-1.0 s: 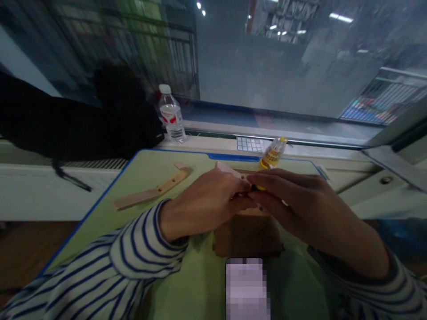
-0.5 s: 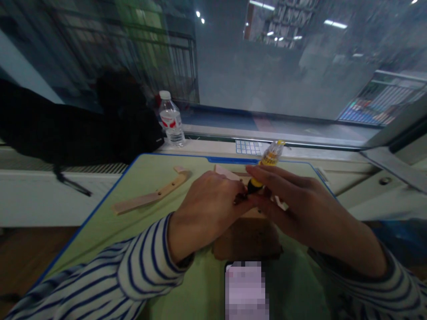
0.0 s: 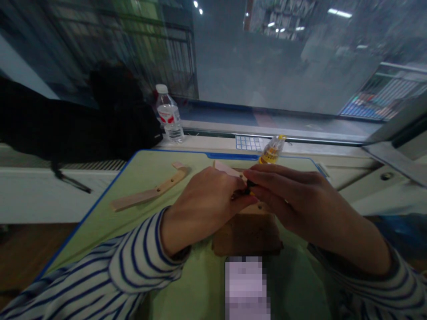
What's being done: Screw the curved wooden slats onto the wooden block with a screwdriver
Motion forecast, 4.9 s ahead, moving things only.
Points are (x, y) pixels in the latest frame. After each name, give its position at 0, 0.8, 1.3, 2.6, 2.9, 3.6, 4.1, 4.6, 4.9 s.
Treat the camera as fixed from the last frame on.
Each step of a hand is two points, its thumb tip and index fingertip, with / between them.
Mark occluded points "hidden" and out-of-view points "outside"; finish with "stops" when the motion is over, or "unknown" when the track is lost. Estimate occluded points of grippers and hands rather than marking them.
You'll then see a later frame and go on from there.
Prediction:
left hand: (257, 196)/(246, 197) (258, 197)/(251, 201) (256, 197)/(245, 199) (257, 199)/(250, 199) (255, 201)/(247, 201) (253, 201)/(253, 204) (256, 203)/(253, 199) (254, 205)/(251, 204) (253, 204)/(249, 204)
right hand: (264, 194)/(245, 178) (260, 193)/(246, 176) (262, 194)/(245, 173) (258, 190)/(246, 172) (265, 191)/(246, 175) (259, 190)/(252, 176) (259, 192)/(246, 169) (262, 196)/(242, 179) (263, 193)/(246, 177)

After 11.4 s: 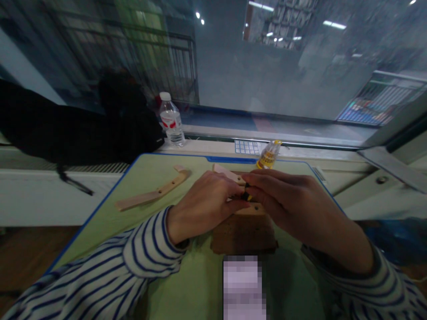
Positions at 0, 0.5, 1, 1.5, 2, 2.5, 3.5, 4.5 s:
yellow and black screwdriver: (246, 191) (248, 192) (248, 192) (247, 192) (247, 192) (251, 189) (246, 193) (311, 200)
left hand: (252, 204)/(245, 204) (251, 203)/(246, 206) (254, 203)/(247, 200) (252, 203)/(243, 203) (248, 203)/(244, 204) (251, 205)/(244, 204) (248, 203)/(243, 204) (213, 223)/(210, 208)
right hand: (256, 194)/(242, 181) (254, 192)/(243, 179) (253, 192)/(242, 180) (258, 195)/(239, 183) (255, 194)/(241, 181) (253, 196)/(238, 177) (254, 193)/(242, 181) (321, 213)/(321, 200)

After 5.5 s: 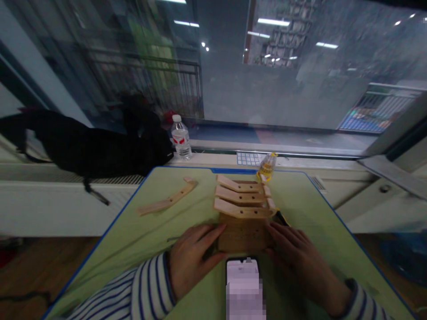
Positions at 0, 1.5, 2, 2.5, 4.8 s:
left hand: (224, 254)/(224, 227) (165, 211)/(159, 199) (162, 209)/(160, 200) (157, 209)/(157, 199) (216, 262)/(213, 226)
right hand: (272, 252)/(266, 227) (202, 188)/(200, 179) unknown

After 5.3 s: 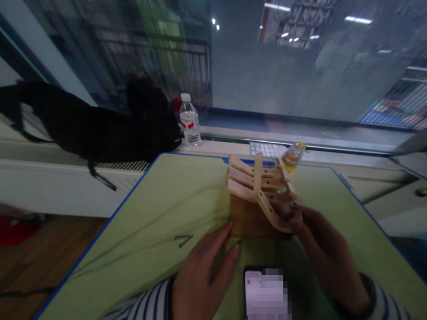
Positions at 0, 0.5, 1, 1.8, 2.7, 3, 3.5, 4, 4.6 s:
curved wooden slat: (268, 210) (253, 222) (256, 243) (264, 223) (257, 232) (256, 234) (261, 234) (262, 234) (260, 244)
left hand: (235, 250)/(233, 227) (229, 232)/(224, 217) (233, 247)/(225, 236) (227, 244)/(226, 227) (225, 251)/(221, 223) (223, 252)/(221, 224) (224, 245)/(219, 217) (225, 238)/(224, 209) (219, 251)/(216, 222)
right hand: (294, 226)/(290, 213) (289, 241)/(282, 225) (307, 260)/(293, 234) (322, 260)/(316, 235) (320, 273)/(308, 245) (320, 274)/(308, 243) (323, 262)/(315, 232) (316, 252)/(309, 226) (322, 268)/(310, 239)

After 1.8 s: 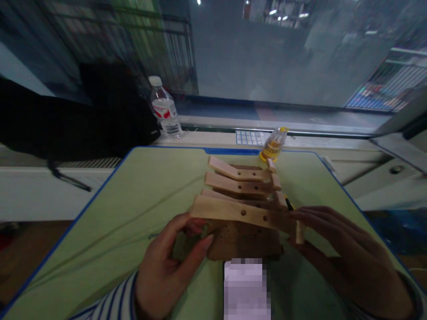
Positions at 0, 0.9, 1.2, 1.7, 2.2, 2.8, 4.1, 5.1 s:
curved wooden slat: (245, 212) (238, 221) (236, 224) (241, 224) (241, 224) (240, 233) (237, 240) (238, 237)
left hand: (205, 237)/(204, 220) (203, 244)/(198, 217) (201, 246)/(196, 219) (201, 239)/(196, 211) (202, 231)/(197, 202) (197, 245)/(192, 216) unknown
right hand: (299, 243)/(292, 221) (296, 256)/(284, 231) (297, 256)/(283, 229) (299, 245)/(291, 218) (293, 236)/(286, 212) (298, 250)/(288, 224) (299, 251)/(284, 225) (298, 254)/(283, 225)

